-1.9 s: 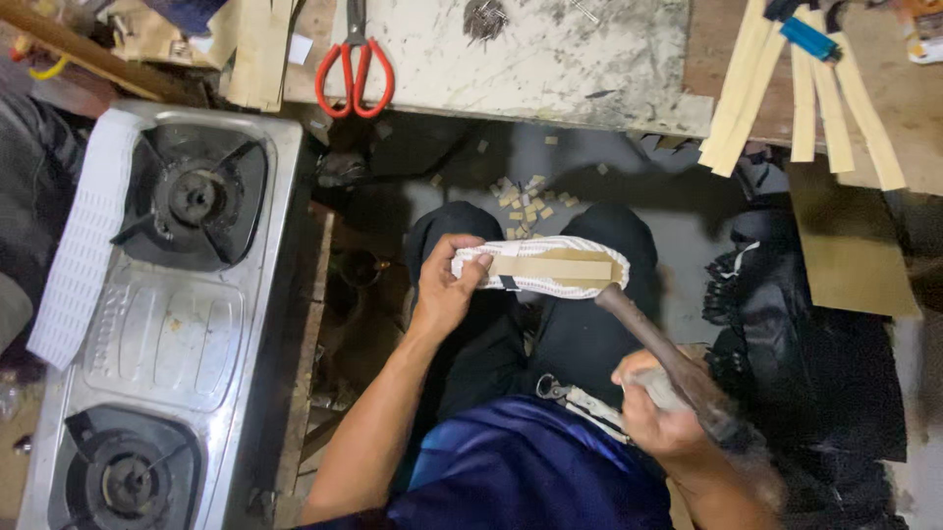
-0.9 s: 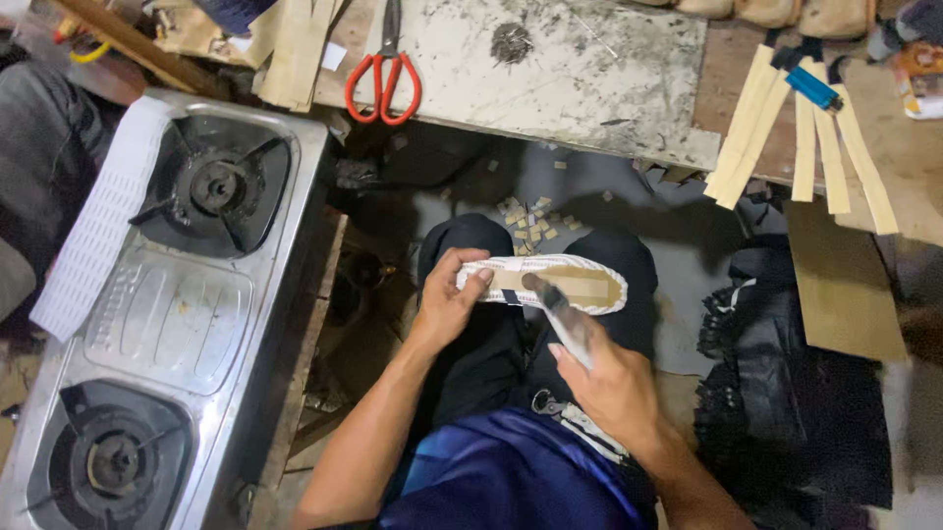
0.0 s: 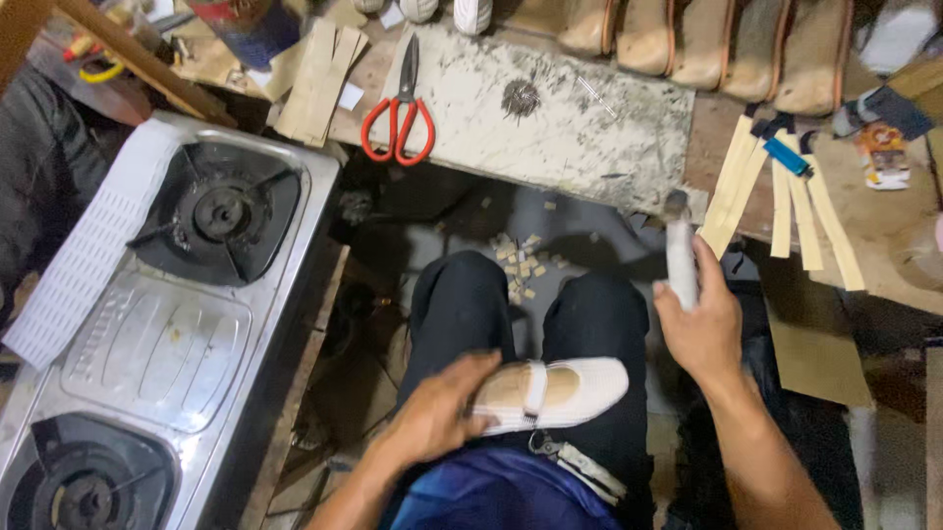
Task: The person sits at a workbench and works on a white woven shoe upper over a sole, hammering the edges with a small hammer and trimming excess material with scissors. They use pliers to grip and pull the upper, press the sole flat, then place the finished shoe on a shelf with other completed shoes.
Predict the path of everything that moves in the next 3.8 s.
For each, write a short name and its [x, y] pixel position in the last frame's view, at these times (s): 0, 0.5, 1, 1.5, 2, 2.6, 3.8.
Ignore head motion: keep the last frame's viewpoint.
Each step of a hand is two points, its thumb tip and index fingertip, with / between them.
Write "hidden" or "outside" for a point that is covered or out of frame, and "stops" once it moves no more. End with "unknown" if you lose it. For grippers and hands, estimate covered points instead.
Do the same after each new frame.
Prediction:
white woven shoe with strap: [548, 393] [561, 398] [462, 271] [452, 268] [454, 271] [462, 300] [479, 206]
hammer with white wrapped handle: [681, 256] [659, 190] [661, 197] stops
pliers with white handles: [578, 464] [578, 464] [559, 458] [510, 402] [526, 411] [583, 360] [579, 163]
left hand: [489, 426]/[495, 361] [520, 446]/[528, 368] [436, 278]/[469, 271] [447, 289]/[460, 265] [481, 316]/[459, 280] [449, 332]/[455, 296] [479, 257]/[450, 202]
right hand: [659, 285]/[696, 238] [644, 226]/[666, 189] [558, 470]/[562, 431] [516, 441]/[500, 400] [523, 445]/[508, 402] [584, 380]/[570, 338] [560, 247]/[580, 212]

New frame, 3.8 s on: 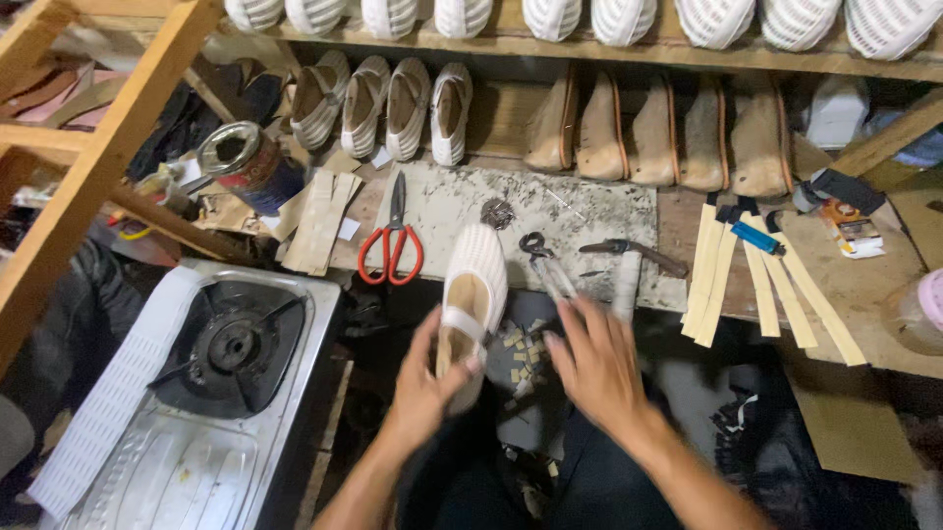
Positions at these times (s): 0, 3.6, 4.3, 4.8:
white woven shoe with strap: [470, 312] hidden hidden [496, 118]
left hand: [474, 363]/[444, 310] [363, 460]/[339, 371] [488, 434]/[482, 405] [484, 421]/[484, 402]
right hand: [553, 344]/[567, 308] [576, 445]/[575, 426] [657, 332]/[658, 321] [535, 169]/[547, 130]

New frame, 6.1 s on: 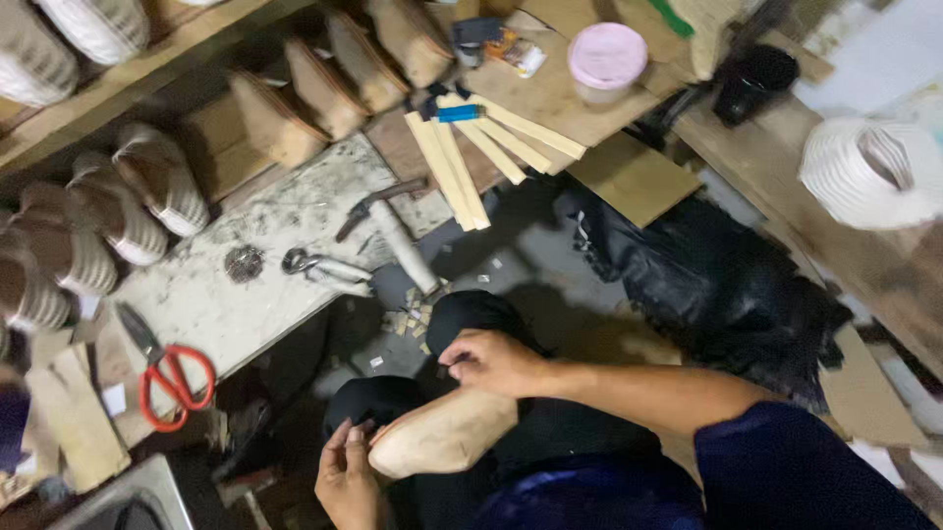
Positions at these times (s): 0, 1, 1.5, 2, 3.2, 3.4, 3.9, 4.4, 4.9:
wooden shoe last: [443, 433] [428, 399] [430, 397] [431, 397] [447, 385] [447, 385] [437, 401] [428, 401] [441, 439]
white woven shoe upper: [872, 172] [872, 172] [883, 169] [910, 139] [426, 387] [429, 394] [423, 413] [412, 413] [461, 405]
left hand: [351, 433]/[352, 423] [363, 433]/[361, 417] [363, 428]/[362, 411] [365, 428]/[364, 411] [381, 421]/[366, 395] [377, 435]/[382, 432] [372, 455]/[374, 457] [487, 418]/[489, 376] [477, 451]/[436, 365]
right hand: [452, 368]/[442, 363] [656, 206]/[677, 167] [782, 184]/[821, 148] [850, 173]/[862, 166] [546, 399]/[542, 381] [535, 372]/[530, 353] [500, 378]/[486, 353] [499, 369]/[484, 346] [514, 397]/[475, 343]

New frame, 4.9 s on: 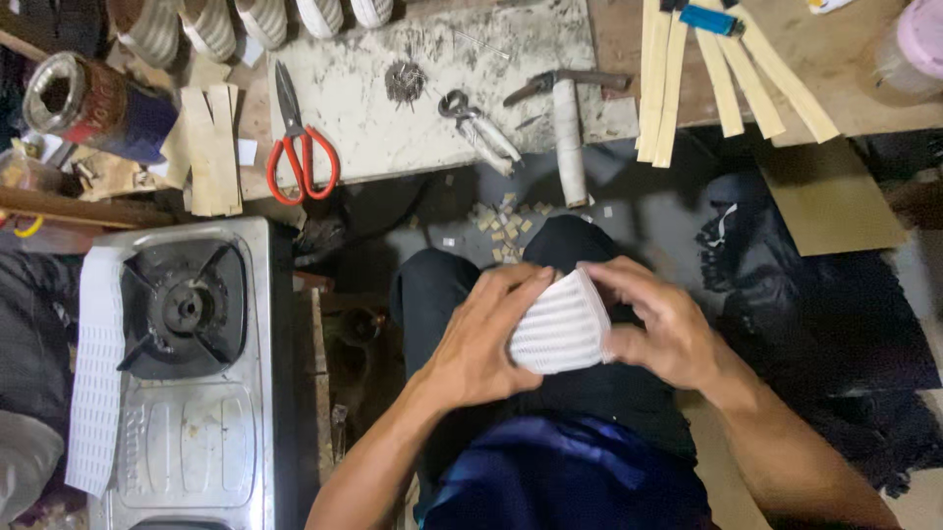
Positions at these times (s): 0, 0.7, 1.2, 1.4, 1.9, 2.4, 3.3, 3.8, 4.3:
wooden shoe last: [510, 341] [516, 418] [523, 441] [523, 444] [526, 439] [517, 432] [488, 409] [490, 402] [495, 414]
white woven shoe upper: [560, 324] [541, 456] [544, 477] [544, 480] [548, 478] [536, 468] [517, 438] [515, 426] [522, 444]
left hand: [533, 369]/[546, 274] [554, 472]/[521, 439] [562, 483]/[569, 485] [562, 481]/[560, 475] [555, 485]/[557, 465] [551, 481]/[540, 458] [545, 465]/[517, 432] [547, 465]/[516, 423] [546, 479]/[522, 438]
right hand: [600, 344]/[585, 274] [588, 516]/[555, 452] [594, 512]/[567, 474] [589, 527]/[567, 480] [591, 527]/[565, 471] outside/[565, 465] [435, 74]/[431, 61] [450, 39]/[444, 39] [518, 247]/[508, 238]

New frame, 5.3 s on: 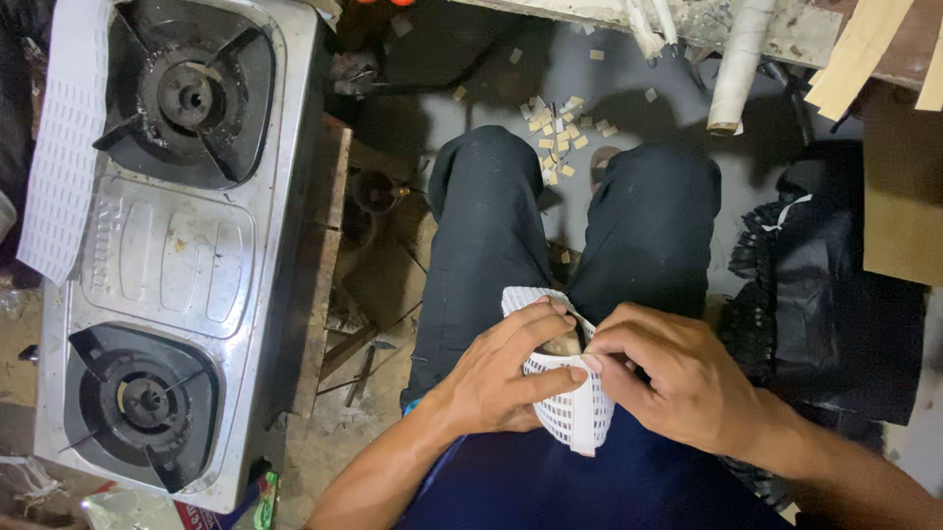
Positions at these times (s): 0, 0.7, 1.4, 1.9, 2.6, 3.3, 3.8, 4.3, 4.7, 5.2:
hammer with white wrapped handle: [740, 56] [740, 56] [857, 86] [692, 373] [701, 379] [698, 374] [788, 447] [696, 337] [788, 13] [787, 13]
wooden shoe last: [560, 343] [556, 340] [546, 327] [555, 321] [555, 315] [552, 314] [552, 312] [559, 313] [574, 244] [569, 229]
white woven shoe upper: [569, 389] [568, 384] [570, 370] [573, 369] [573, 362] [572, 360] [569, 360] [577, 361] [588, 284] [563, 221]
left hand: [566, 402]/[584, 372] [560, 401]/[577, 369] [563, 392]/[563, 352] [571, 394]/[576, 346] [569, 389]/[572, 337] [568, 388]/[571, 334] [569, 388]/[573, 335] [573, 392]/[579, 337] [550, 329]/[601, 288] [610, 319]/[665, 295]
right hand: [588, 362]/[597, 354] [604, 367]/[585, 319] [812, 130]/[875, 59] [715, 436]/[715, 396] [707, 452]/[708, 411] [707, 436]/[705, 394] [709, 433]/[704, 389] [696, 393]/[698, 331] [773, 68]/outside [711, 148]/[731, 107]

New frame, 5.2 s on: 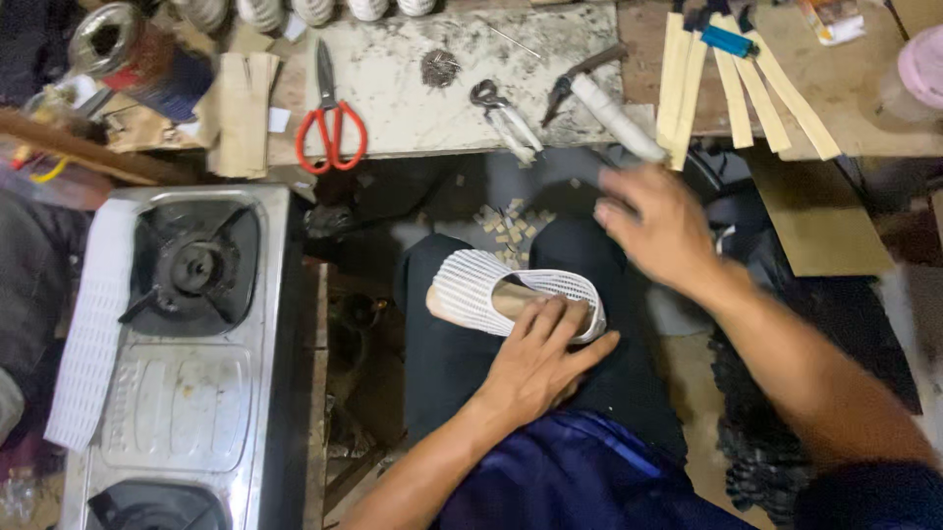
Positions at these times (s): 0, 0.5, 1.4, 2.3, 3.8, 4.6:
wooden shoe last: [516, 300] [522, 315] [524, 312] [511, 306] [570, 258] [524, 350]
white woven shoe upper: [508, 294] [504, 310] [502, 319] [501, 301] [549, 284] [528, 346]
left hand: [575, 371]/[609, 336] [448, 303]/[425, 278] [446, 323]/[442, 325] [403, 309]/[403, 318] [477, 322]/[482, 327] [515, 310]/[514, 284]
right hand: [607, 212]/[610, 180] [578, 350]/[583, 311] [598, 333]/[584, 298] [600, 319]/[593, 273] [521, 328]/[517, 307] [532, 324]/[533, 308]

